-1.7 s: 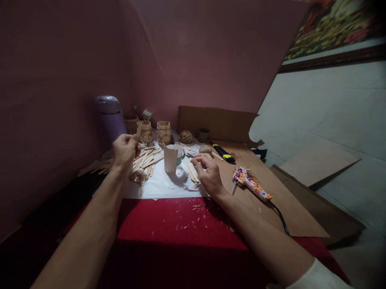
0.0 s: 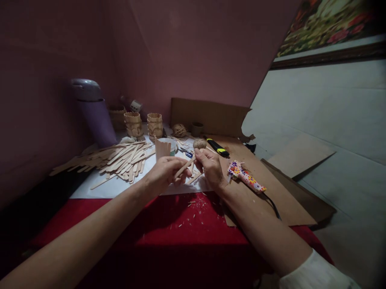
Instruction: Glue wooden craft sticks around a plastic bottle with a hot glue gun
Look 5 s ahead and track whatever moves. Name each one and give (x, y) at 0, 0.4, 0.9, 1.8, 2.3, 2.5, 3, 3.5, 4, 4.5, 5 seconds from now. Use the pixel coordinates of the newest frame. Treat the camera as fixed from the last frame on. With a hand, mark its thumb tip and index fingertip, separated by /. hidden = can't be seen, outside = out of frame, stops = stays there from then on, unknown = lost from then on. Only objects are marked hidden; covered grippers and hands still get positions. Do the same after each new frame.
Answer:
wooden craft stick: (185, 167) (190, 163) (191, 161) (192, 160) (192, 160) (191, 163) (188, 167) (195, 159) stops
left hand: (187, 168)/(192, 167) (185, 175)/(194, 167) (188, 172)/(192, 166) (187, 169)/(192, 165) (188, 159)/(187, 163) (183, 157)/(182, 161) (193, 161)/(191, 167) (192, 157)/(189, 166) (193, 165)/(190, 166) (191, 168)/(191, 168) (190, 171)/(191, 166)
right hand: (195, 148)/(197, 164) (197, 147)/(199, 162) (201, 143)/(201, 159) (203, 143)/(203, 159) (197, 148)/(198, 164) (203, 146)/(204, 163) (199, 149)/(198, 164) (207, 141)/(208, 158) stops

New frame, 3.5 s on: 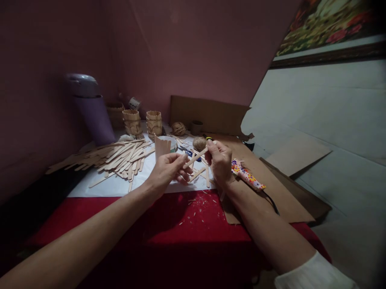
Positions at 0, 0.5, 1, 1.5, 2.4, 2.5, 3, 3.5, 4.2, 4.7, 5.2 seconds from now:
wooden craft stick: (195, 157) (197, 156) (197, 156) (197, 157) (187, 159) (187, 159) (188, 154) (187, 157) (191, 154) stops
left hand: (192, 155)/(189, 165) (193, 163)/(190, 164) (192, 166)/(191, 166) (190, 169)/(191, 164) (190, 159)/(188, 168) (190, 160)/(187, 170) (188, 160)/(184, 171) (189, 160)/(185, 173) (190, 161)/(188, 171) stops
right hand: (208, 138)/(208, 156) (208, 139)/(207, 156) (207, 140)/(207, 157) (208, 139)/(208, 155) (190, 149)/(194, 160) (187, 153)/(193, 161) (186, 155)/(191, 161) (186, 157)/(191, 163) (196, 153)/(196, 157) (187, 155)/(192, 162) (188, 157)/(192, 162)

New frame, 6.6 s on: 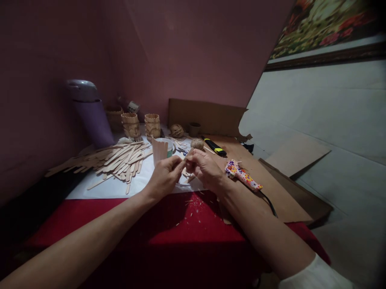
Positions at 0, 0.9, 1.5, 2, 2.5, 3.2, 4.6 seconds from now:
right hand: (188, 159)/(191, 161) (186, 155)/(190, 160) (187, 160)/(190, 161) (187, 157)/(190, 162) (188, 158)/(189, 161) (190, 152)/(190, 152) (188, 150)/(193, 156)

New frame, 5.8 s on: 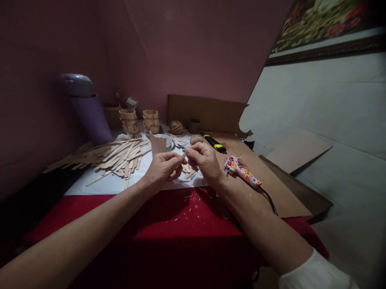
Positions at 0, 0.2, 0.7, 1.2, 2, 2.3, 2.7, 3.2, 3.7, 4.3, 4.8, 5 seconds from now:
wooden craft stick: (184, 156) (186, 156) (191, 154) (199, 149) (195, 152) (192, 152) (197, 150) (192, 152) (192, 153) (189, 147) (199, 147) (198, 162)
left hand: (188, 157)/(186, 164) (188, 169)/(189, 164) (186, 160)/(187, 161) (186, 161)/(186, 168) (184, 160)/(187, 162) (188, 164)/(190, 168) (181, 172)/(189, 164) (189, 163)/(190, 168) (188, 162)/(187, 168) (184, 155)/(181, 166) (190, 166)/(183, 171) (176, 168)/(175, 167)
right hand: (185, 147)/(190, 154) (193, 141)/(196, 148) (197, 139)/(201, 145) (210, 131)/(215, 138) (206, 134)/(209, 140) (199, 137)/(202, 142) (206, 134)/(209, 140) (200, 136)/(203, 142) (197, 137)/(201, 145) (191, 140)/(190, 145) (201, 136)/(205, 145) (195, 145)/(198, 149)

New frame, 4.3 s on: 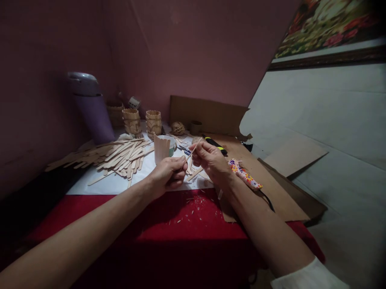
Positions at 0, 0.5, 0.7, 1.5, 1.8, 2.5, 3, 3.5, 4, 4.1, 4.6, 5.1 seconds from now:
wooden craft stick: (194, 150) (203, 149) (200, 163) (192, 165) stops
cut plastic bottle partly covered with craft sticks: (164, 149) (164, 149) (164, 149) (164, 149) (163, 150) (162, 148) (162, 149) (167, 144) (171, 151) (171, 151) (170, 154) (166, 149)
left hand: (188, 158)/(185, 169) (193, 169)/(186, 173) (179, 170)/(179, 170) (154, 139)/(139, 122) (170, 157)/(155, 132) (173, 159)/(161, 141) (173, 156)/(162, 140) (170, 139)/(172, 144) (176, 144)/(180, 154) (176, 144)/(180, 154) (167, 143)/(177, 151) (169, 142)/(171, 145)
right hand: (196, 144)/(194, 148) (205, 139)/(208, 148) (198, 148)/(200, 152) (197, 150)/(192, 150) (196, 151)/(190, 151) (194, 154)/(188, 153) (193, 153)/(188, 152) (180, 161)/(178, 150) (180, 162)/(174, 154) (181, 161)/(173, 155) (186, 157)/(180, 152) (237, 150)/(235, 156)

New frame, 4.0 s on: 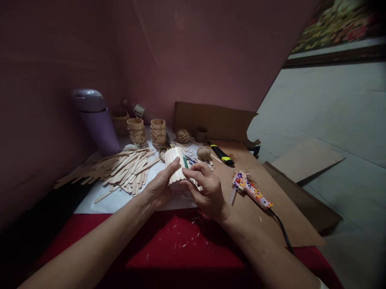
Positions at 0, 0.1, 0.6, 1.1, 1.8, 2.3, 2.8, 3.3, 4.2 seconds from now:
cut plastic bottle partly covered with craft sticks: (177, 167) (177, 167) (175, 169) (171, 163) (175, 165) (184, 176) (186, 178) (181, 172) (181, 173)
floral-patterned hot glue gun: (249, 189) (249, 189) (249, 189) (249, 189) (259, 183) (251, 178) (225, 179) (211, 197) (213, 196)
left hand: (182, 159)/(186, 169) (182, 159)/(186, 169) (173, 156)/(182, 164) (174, 157)/(176, 158) (180, 161)/(180, 160) (189, 164)/(195, 172) (190, 165)/(200, 172) (185, 161)/(199, 167) (185, 161)/(195, 163)
right hand: (186, 180)/(179, 172) (187, 179)/(179, 173) (193, 175)/(186, 170) (246, 165)/(243, 171) (254, 180)/(247, 176) (247, 186)/(242, 193) (220, 189)/(228, 212) (207, 208)/(221, 228) (209, 207)/(213, 227)

